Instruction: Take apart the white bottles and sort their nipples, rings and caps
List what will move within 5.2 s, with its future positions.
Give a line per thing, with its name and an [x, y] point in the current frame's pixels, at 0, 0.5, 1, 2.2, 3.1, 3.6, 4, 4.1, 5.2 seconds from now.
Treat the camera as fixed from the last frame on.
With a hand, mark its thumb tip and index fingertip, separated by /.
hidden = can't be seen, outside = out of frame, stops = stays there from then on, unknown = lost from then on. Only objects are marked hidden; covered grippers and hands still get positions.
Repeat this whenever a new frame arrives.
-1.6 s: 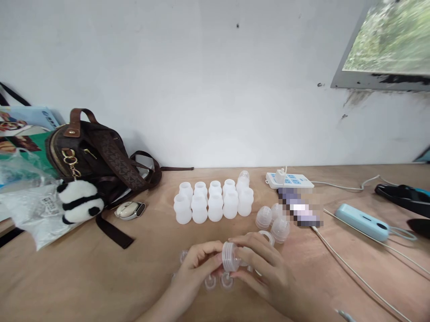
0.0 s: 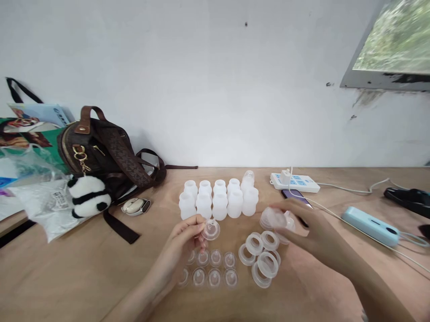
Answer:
white plastic bottle: [247, 186] [247, 186] [247, 186] [249, 186] [233, 280] [197, 237] [223, 256] [223, 256] [226, 261]
translucent screw ring: [271, 218] [269, 244] stops
clear silicone nipple: [211, 230] [203, 222] [192, 236] [174, 255] stops
translucent screw ring: [248, 181] [248, 181] [248, 181] [250, 181] [262, 265] [219, 217] [245, 247] [244, 247] [251, 257]
clear silicone nipple: hidden hidden hidden hidden [275, 258] [227, 206] [255, 244] [255, 244] [261, 257]
clear domed cap: [249, 176] [249, 176] [249, 176] [252, 174] [276, 259] [274, 210] stops
left hand: [211, 223]/[203, 238] [203, 220]/[199, 230] [188, 228]/[184, 237] [176, 229]/[168, 239] [229, 302]/[235, 261] [198, 245]/[197, 222] [218, 265]/[225, 236] [217, 264]/[224, 236] [225, 276]/[229, 243]
right hand: [277, 226]/[270, 211] [271, 240]/[265, 233] [265, 236]/[263, 239] [250, 169]/[254, 169] [273, 238]/[273, 246] [268, 207]/[275, 195] [279, 205]/[271, 195] [279, 205]/[271, 195] [250, 276]/[242, 241]

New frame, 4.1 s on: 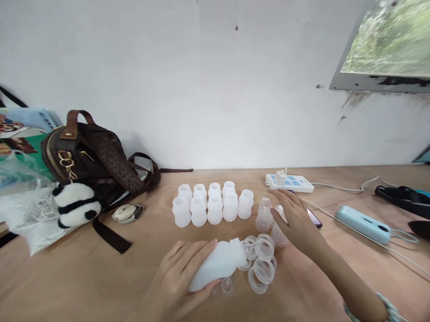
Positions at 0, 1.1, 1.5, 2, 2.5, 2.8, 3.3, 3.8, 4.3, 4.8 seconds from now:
white plastic bottle: [216, 264] [218, 270] [216, 268] [197, 251] [152, 232] [223, 243] [251, 220] [244, 190] stops
translucent screw ring: [239, 252] [245, 264] [242, 261] [259, 244] [265, 225] [249, 266] [270, 224] [263, 217] [257, 211] [234, 257]
clear silicone nipple: [249, 249] [256, 263] [252, 259] [270, 245] [277, 231] [263, 269] [281, 230] [270, 239] [259, 249] [246, 260]
left hand: [211, 271]/[218, 242] [219, 284]/[223, 249] [217, 280]/[220, 247] [187, 251]/[193, 232] [158, 238]/[165, 219] [225, 253]/[227, 228] [218, 243]/[217, 213] [182, 230]/[185, 215] [188, 237]/[195, 226] [235, 257]/[241, 266]
right hand: [274, 207]/[266, 197] [244, 283]/[237, 246] [243, 264]/[238, 249] [265, 249]/[253, 246] [261, 237]/[263, 214] [250, 282]/[241, 231] [261, 228]/[265, 226] [249, 209]/[253, 208] [250, 218]/[254, 207] [239, 274]/[239, 259]

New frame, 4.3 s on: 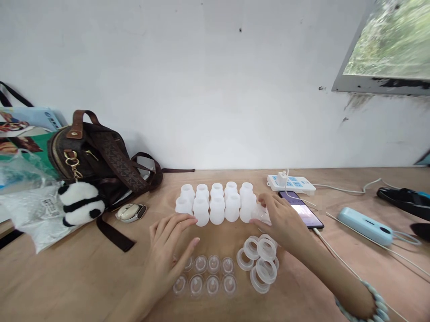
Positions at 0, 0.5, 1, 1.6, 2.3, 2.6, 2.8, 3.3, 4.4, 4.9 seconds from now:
translucent screw ring: [259, 212] [236, 254] [230, 276] [244, 283] [267, 220] [264, 240] [267, 249] stops
clear silicone nipple: [262, 249] [249, 260] [243, 281] [237, 294] [160, 276] stops
left hand: [191, 237]/[198, 226] [239, 257]/[244, 266] [243, 272]/[241, 290] [235, 284]/[222, 301] [157, 269]/[154, 275] [156, 265]/[153, 264] [160, 253]/[153, 259] unknown
right hand: [252, 218]/[257, 208] [242, 273]/[243, 259] [238, 301]/[233, 269] [262, 315]/[245, 268] [271, 225]/[265, 209] [267, 244]/[260, 238] [271, 253]/[265, 250] [267, 233]/[262, 232] [282, 200]/[271, 207] [281, 205]/[277, 211]

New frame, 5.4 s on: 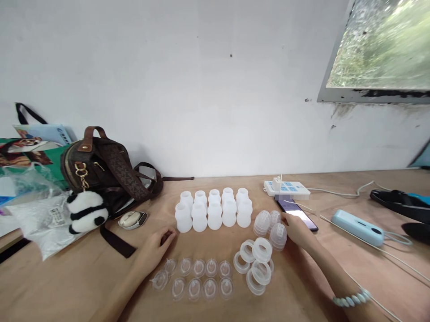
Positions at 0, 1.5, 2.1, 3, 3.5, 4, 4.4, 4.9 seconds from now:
translucent screw ring: [262, 250] [263, 250] [262, 241] [233, 268] [229, 267] [229, 274] [229, 283] [229, 278]
clear silicone nipple: [160, 280] [160, 280] [159, 279] [220, 263] [226, 266] [237, 273] [237, 278] [238, 276]
left hand: [176, 232]/[175, 238] [145, 291]/[157, 271] [155, 293]/[165, 278] [228, 268]/[226, 259] [233, 274]/[226, 257] [240, 292]/[230, 256] [238, 305]/[225, 273] [238, 307]/[227, 269]
right hand: [281, 221]/[281, 227] [261, 255]/[264, 247] [258, 243]/[259, 239] [239, 277]/[229, 260] [233, 277]/[226, 259] [240, 271]/[237, 277] [243, 275]/[248, 286] [233, 300]/[228, 261]

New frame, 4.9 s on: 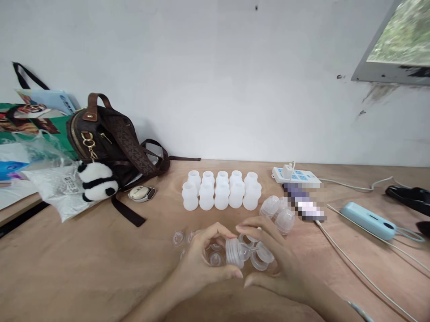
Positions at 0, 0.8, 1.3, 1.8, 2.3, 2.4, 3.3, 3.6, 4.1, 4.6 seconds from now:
white plastic bottle: [190, 197] [184, 196] [212, 247] [222, 246] [217, 252] [218, 252] [224, 244] [218, 253] [218, 256] [225, 252]
translucent screw ring: [234, 253] [241, 251] [248, 242] [247, 242] [248, 242] [248, 242] [249, 237] [248, 243] [250, 245] [251, 246]
clear silicone nipple: [246, 253] [254, 252] [261, 244] [258, 241] [259, 241] [259, 241] [260, 236] [259, 243] stops
left hand: [247, 280]/[235, 246] [190, 200]/[182, 191] [215, 251]/[221, 235] [226, 261]/[230, 234] [226, 246]/[232, 252] [227, 245]/[234, 256] [231, 256]/[233, 231] [227, 246]/[232, 256] [228, 243]/[236, 260] [230, 262]/[236, 233]
right hand: [241, 274]/[238, 239] [244, 263]/[241, 240] [255, 252]/[249, 236] [247, 252]/[248, 233] [250, 256]/[246, 233] [249, 255]/[244, 234] [251, 249]/[246, 228] [256, 247]/[242, 237] [257, 246]/[245, 239] [247, 242]/[253, 246]

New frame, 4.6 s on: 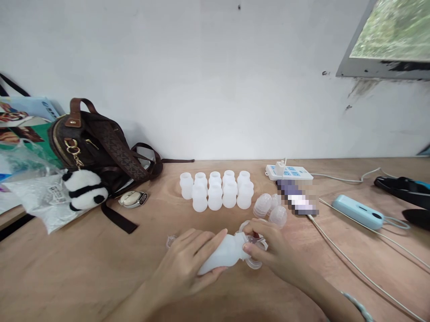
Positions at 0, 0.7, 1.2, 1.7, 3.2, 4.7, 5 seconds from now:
white plastic bottle: [216, 254] [212, 260] [214, 251] [221, 269] [210, 237] [184, 201] [185, 201]
translucent screw ring: [243, 246] [240, 247] [239, 242] [249, 256] [233, 227] [182, 191] [183, 191]
clear silicone nipple: [253, 242] [251, 242] [249, 239] [260, 252] [244, 223] [180, 184] [181, 184]
clear domed cap: [263, 203] [263, 203] [263, 203] [263, 203] [248, 222] [180, 184] [181, 184]
left hand: [221, 264]/[227, 234] [220, 249]/[228, 259] [224, 263]/[227, 234] [227, 268]/[231, 265] [219, 246]/[218, 220] [189, 205]/[183, 205] [186, 205]/[180, 197]
right hand: [238, 242]/[245, 246] [238, 257]/[233, 236] [236, 252]/[242, 241] [243, 281]/[237, 245] [254, 226]/[251, 210] [264, 202]/[263, 204] [267, 200]/[266, 203]

